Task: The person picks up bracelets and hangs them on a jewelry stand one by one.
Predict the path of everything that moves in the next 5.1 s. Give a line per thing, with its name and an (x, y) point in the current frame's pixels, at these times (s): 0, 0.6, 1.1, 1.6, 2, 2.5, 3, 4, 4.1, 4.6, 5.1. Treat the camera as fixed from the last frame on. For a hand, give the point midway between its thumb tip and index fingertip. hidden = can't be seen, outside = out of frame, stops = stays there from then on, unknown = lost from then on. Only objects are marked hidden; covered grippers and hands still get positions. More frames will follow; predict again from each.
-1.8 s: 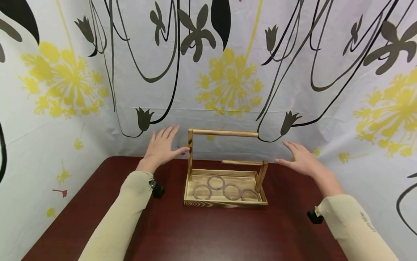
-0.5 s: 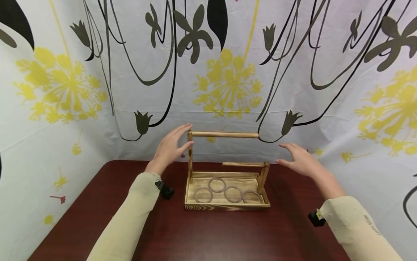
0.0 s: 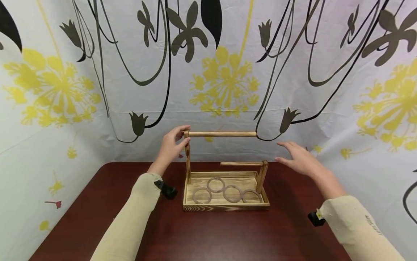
right hand: (279, 150) (274, 148) (269, 146) (260, 150) (254, 155) (247, 159) (241, 163) (228, 169) (227, 171) (222, 177) (218, 182)

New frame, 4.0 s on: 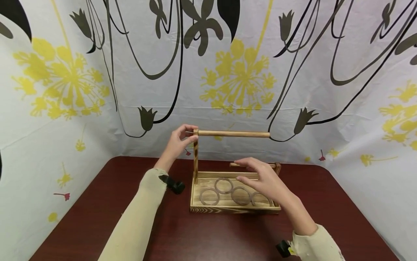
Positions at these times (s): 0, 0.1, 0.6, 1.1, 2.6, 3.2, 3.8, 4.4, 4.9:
right hand: (239, 171) (238, 173) (232, 178) (228, 183) (221, 192) (219, 195) (214, 194) (209, 194) (208, 195)

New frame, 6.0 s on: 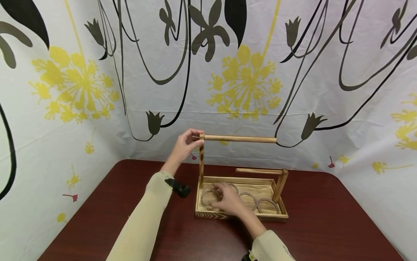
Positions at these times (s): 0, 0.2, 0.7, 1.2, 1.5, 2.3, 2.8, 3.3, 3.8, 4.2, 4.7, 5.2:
translucent pale pink bracelet: (210, 199) (210, 197) (213, 190) (216, 185) (220, 183) (262, 158) (276, 152) (283, 148) (280, 146) (279, 147) (277, 145) (271, 141)
right hand: (215, 194) (215, 191) (216, 188) (220, 185) (223, 183) (264, 157) (279, 152) (285, 148) (284, 145) (283, 145) (280, 142) (275, 140)

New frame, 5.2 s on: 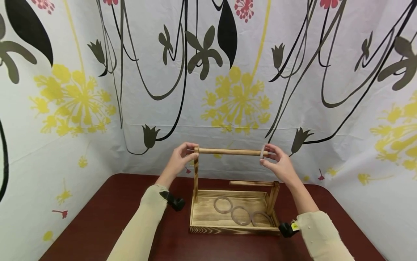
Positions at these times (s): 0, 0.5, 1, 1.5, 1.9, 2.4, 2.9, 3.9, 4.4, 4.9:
translucent pale pink bracelet: (263, 152) (261, 150) (256, 151) (253, 152) (251, 153) stops
right hand: (267, 152) (265, 149) (261, 151) (260, 152) (256, 154) (255, 154) (256, 155) (257, 154) (259, 154) (263, 155)

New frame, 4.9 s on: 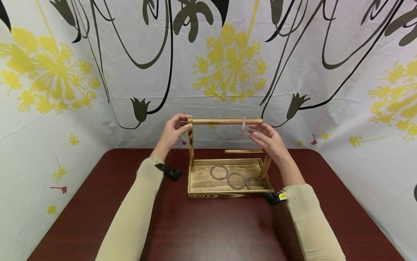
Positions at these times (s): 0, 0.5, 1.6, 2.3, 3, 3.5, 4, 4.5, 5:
right hand: (258, 127) (262, 126) (267, 129) (270, 130) (269, 133) (265, 135) (261, 139) (258, 142) (252, 148)

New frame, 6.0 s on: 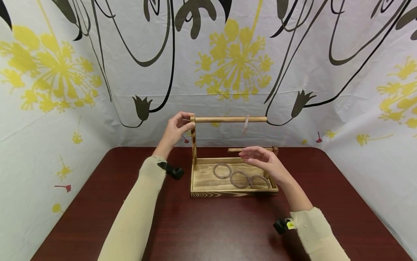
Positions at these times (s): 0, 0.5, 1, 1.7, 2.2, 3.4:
right hand: (249, 156) (247, 158) (245, 162) (242, 166) (239, 166) (225, 168)

